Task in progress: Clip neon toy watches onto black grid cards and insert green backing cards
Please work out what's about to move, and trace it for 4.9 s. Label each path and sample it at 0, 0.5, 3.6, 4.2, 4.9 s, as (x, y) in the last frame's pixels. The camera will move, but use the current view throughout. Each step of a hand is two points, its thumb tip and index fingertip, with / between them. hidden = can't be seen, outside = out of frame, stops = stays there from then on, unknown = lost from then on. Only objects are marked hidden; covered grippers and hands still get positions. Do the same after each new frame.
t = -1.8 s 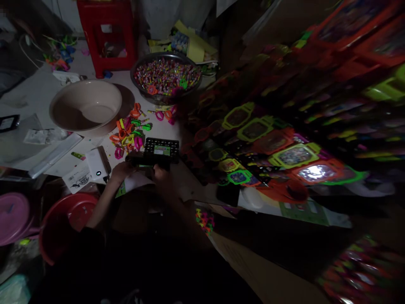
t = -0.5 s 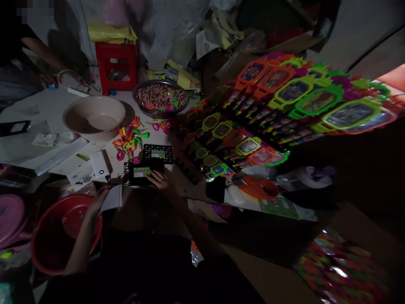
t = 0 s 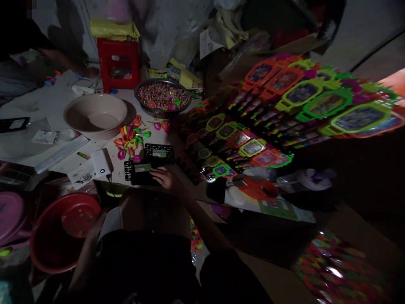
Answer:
black grid card: (140, 170) (155, 134) (157, 146) (160, 150) (160, 150)
white-backed green label sheet: (112, 221) (111, 221) (113, 218) (119, 192) (124, 198)
left hand: (108, 207)/(110, 210) (107, 208)/(109, 209) (106, 209)/(108, 208) (109, 185)/(109, 188) (124, 189)/(122, 186)
right hand: (154, 177)/(149, 172) (169, 142)/(164, 137) (161, 156)/(158, 153) (138, 190)/(135, 177) (134, 197)/(131, 196)

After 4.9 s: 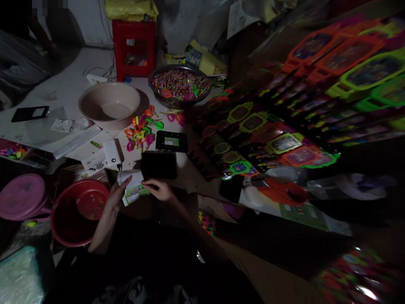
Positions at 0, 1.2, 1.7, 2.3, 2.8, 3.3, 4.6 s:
black grid card: (159, 165) (159, 165) (159, 165) (159, 165) (159, 165) (159, 165) (159, 146)
green and white label: (135, 194) hidden hidden (159, 162) (159, 164) (158, 163) (161, 144)

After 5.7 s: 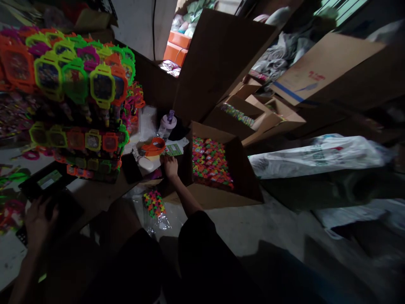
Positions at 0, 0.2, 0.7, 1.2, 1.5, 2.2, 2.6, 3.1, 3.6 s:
white-backed green label sheet: (173, 149) (174, 151) (174, 153) (174, 153) (176, 146) (144, 178) (89, 222) (76, 247) (74, 255)
left hand: (57, 205)/(53, 191) (58, 206)/(54, 197) (55, 212)/(53, 205) (56, 212)/(55, 206) (52, 217)/(52, 210) (67, 218)/(71, 207) (70, 247)/(76, 233) (67, 263)/(71, 247) (65, 270)/(68, 251)
right hand: (166, 161)/(164, 158) (164, 160)/(164, 155) (163, 164)/(162, 158) (169, 165)/(165, 156) (174, 154)/(170, 151) (162, 197)/(150, 195) (101, 231)/(93, 219) (65, 259)/(54, 250) (62, 255)/(58, 257)

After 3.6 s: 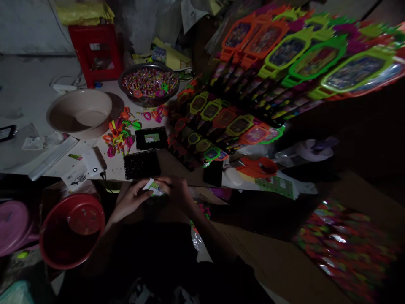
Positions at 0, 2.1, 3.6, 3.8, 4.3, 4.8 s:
white-backed green label sheet: (154, 187) (135, 206) (139, 198) (140, 197) (141, 196) (138, 179)
left hand: (153, 191)/(155, 182) (131, 185)/(132, 179) (138, 183)/(137, 170) (138, 183)/(137, 171) (139, 182)/(137, 170) (123, 169)/(127, 169)
right hand: (155, 181)/(151, 180) (150, 170)/(151, 173) (146, 164)/(148, 167) (145, 163)/(149, 165) (149, 160)/(152, 160) (154, 165)/(152, 164)

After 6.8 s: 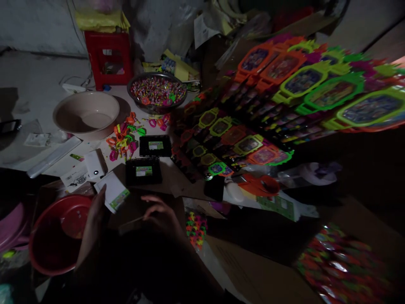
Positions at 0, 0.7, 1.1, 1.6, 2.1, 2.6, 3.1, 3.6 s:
black grid card: (144, 171) (142, 172) (143, 171) (145, 153) (150, 149) (155, 144) stops
white-backed green label sheet: (113, 192) (107, 199) (104, 203) (103, 204) (100, 206) (104, 203) (128, 211) hidden
green and white label: (144, 171) (143, 172) (144, 171) (147, 154) (152, 149) (156, 144) stops
green and white label: hidden (153, 166) (153, 164) (159, 144) (152, 155) (144, 167) (147, 171) (146, 170)
right hand: (143, 214)/(143, 215) (151, 183)/(150, 170) (155, 184)/(151, 171) (157, 166)/(156, 150) unknown

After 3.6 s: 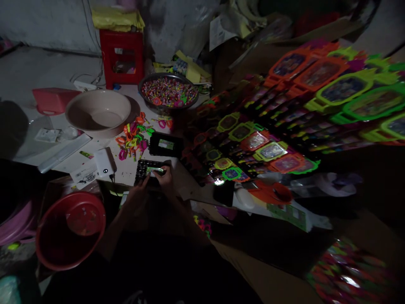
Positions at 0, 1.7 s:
right hand: (154, 170)/(161, 169) (162, 170)/(163, 163)

